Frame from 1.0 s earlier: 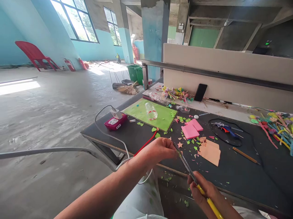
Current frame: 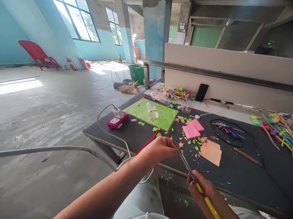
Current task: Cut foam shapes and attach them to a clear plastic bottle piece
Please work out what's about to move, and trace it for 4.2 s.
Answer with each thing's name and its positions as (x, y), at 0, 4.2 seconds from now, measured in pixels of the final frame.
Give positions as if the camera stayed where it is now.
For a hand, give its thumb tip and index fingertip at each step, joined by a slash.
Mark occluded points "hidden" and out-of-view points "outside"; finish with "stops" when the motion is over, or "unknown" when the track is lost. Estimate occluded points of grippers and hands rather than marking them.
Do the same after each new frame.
small green and peach foam star: (177, 149) (176, 159)
left hand: (179, 154)/(176, 154) (175, 160)/(169, 161)
right hand: (187, 182)/(187, 187) (186, 190)/(185, 190)

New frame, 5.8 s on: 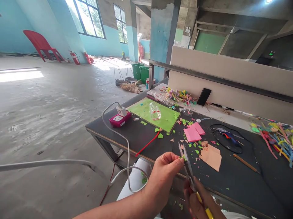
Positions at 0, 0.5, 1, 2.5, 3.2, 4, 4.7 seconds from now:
scissors with yellow and red handles: (193, 184) (198, 180) (202, 176) (220, 154) (220, 152) (222, 154) (225, 156)
small green and peach foam star: (183, 158) (182, 157) (187, 153) (207, 157) (208, 155) (208, 160) (208, 155)
left hand: (185, 158)/(179, 165) (185, 157)/(179, 164) (188, 153)/(183, 158) (210, 151)/(205, 155) (211, 156)/(204, 156) (211, 163)/(205, 162) (215, 160)/(208, 158)

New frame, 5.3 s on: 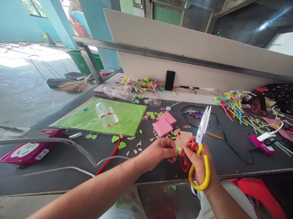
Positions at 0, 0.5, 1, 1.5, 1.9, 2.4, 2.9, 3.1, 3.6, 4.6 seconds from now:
scissors with yellow and red handles: (198, 144) (197, 144) (196, 144) (198, 142) (198, 143) (196, 144) (196, 144) (196, 144) (197, 144) (198, 166)
small green and peach foam star: (179, 150) (179, 151) (179, 151) (182, 149) (182, 150) (181, 151) (181, 151) (180, 151) (180, 152) (174, 176)
left hand: (181, 152)/(175, 152) (182, 154)/(176, 154) (182, 153)/(177, 155) (181, 152)/(179, 151) (181, 148)/(178, 151) (182, 149)/(178, 151) (183, 153)/(179, 154) (184, 153)/(179, 155) (183, 153)/(179, 155) (182, 190)/(173, 185)
right hand: (185, 146)/(190, 141) (184, 148)/(189, 141) (181, 149)/(188, 142) (184, 146)/(190, 141) (184, 147)/(189, 141) (182, 148)/(188, 141) (182, 149)/(188, 142) (181, 148)/(187, 142) (186, 146)/(187, 142) (176, 178)/(184, 160)

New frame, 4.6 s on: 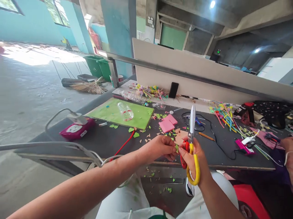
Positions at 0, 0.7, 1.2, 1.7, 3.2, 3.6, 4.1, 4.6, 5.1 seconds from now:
scissors with yellow and red handles: (191, 142) (168, 182) (179, 186) (176, 176) (176, 172) (181, 165) (180, 166) (176, 167) (179, 168)
small green and peach foam star: (177, 147) (142, 191) (155, 198) (159, 183) (165, 180) (169, 176) (167, 176) (165, 178) (161, 177)
left hand: (181, 151)/(176, 152) (142, 200)/(141, 200) (157, 205)/(153, 205) (161, 184)/(157, 189) (167, 182)/(163, 188) (165, 173)/(164, 181) (165, 176)/(164, 179) (166, 176)/(162, 180) (162, 174)/(159, 180)
right hand: (178, 147)/(183, 140) (145, 195)/(156, 174) (161, 195)/(166, 181) (162, 180)/(167, 171) (167, 179)/(168, 168) (170, 175)/(173, 165) (168, 174)/(173, 166) (165, 177)/(169, 168) (167, 173)/(171, 165)

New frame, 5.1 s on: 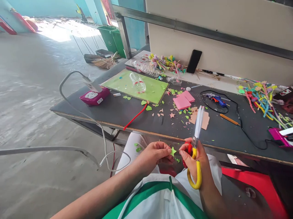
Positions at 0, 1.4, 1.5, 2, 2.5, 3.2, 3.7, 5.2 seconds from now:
small green and peach foam star: (173, 151) (174, 156) (173, 155) (174, 154) (175, 152) (176, 151) (174, 150) (177, 145)
left hand: (174, 149)/(171, 153) (175, 154)/(170, 157) (174, 153)/(170, 157) (172, 151)/(169, 156) (176, 155)/(172, 154) (170, 153)/(176, 154) (177, 153)/(171, 154) (176, 148)/(174, 148)

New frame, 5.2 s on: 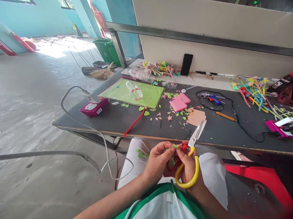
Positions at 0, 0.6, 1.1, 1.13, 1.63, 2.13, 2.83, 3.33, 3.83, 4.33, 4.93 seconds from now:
scissors with yellow and red handles: (191, 146) (189, 149) (196, 99) (198, 96) (200, 84) (196, 88) (200, 86) (195, 90) (196, 88) (201, 90) (199, 91)
small green and peach foam star: (175, 146) (170, 153) (174, 101) (173, 93) (185, 91) (185, 95) (185, 92) (184, 95) (185, 94) stops
left hand: (174, 148)/(173, 149) (171, 154)/(168, 155) (174, 103)/(172, 105) (172, 96)/(171, 98) (183, 92)/(183, 95) (184, 95)/(182, 98) (188, 91)/(184, 95) (184, 95)/(182, 98) (185, 94)/(184, 96) (189, 92)/(187, 94) (188, 92)/(187, 95)
right hand: (180, 148)/(185, 143) (173, 151)/(180, 146) (182, 106)/(188, 101) (184, 102)/(190, 97) (191, 87)/(196, 83) (186, 92)/(189, 88) (190, 89)/(193, 86) (185, 94)/(189, 89) (186, 91)/(191, 88) (190, 92)/(194, 91) (189, 93)/(193, 92)

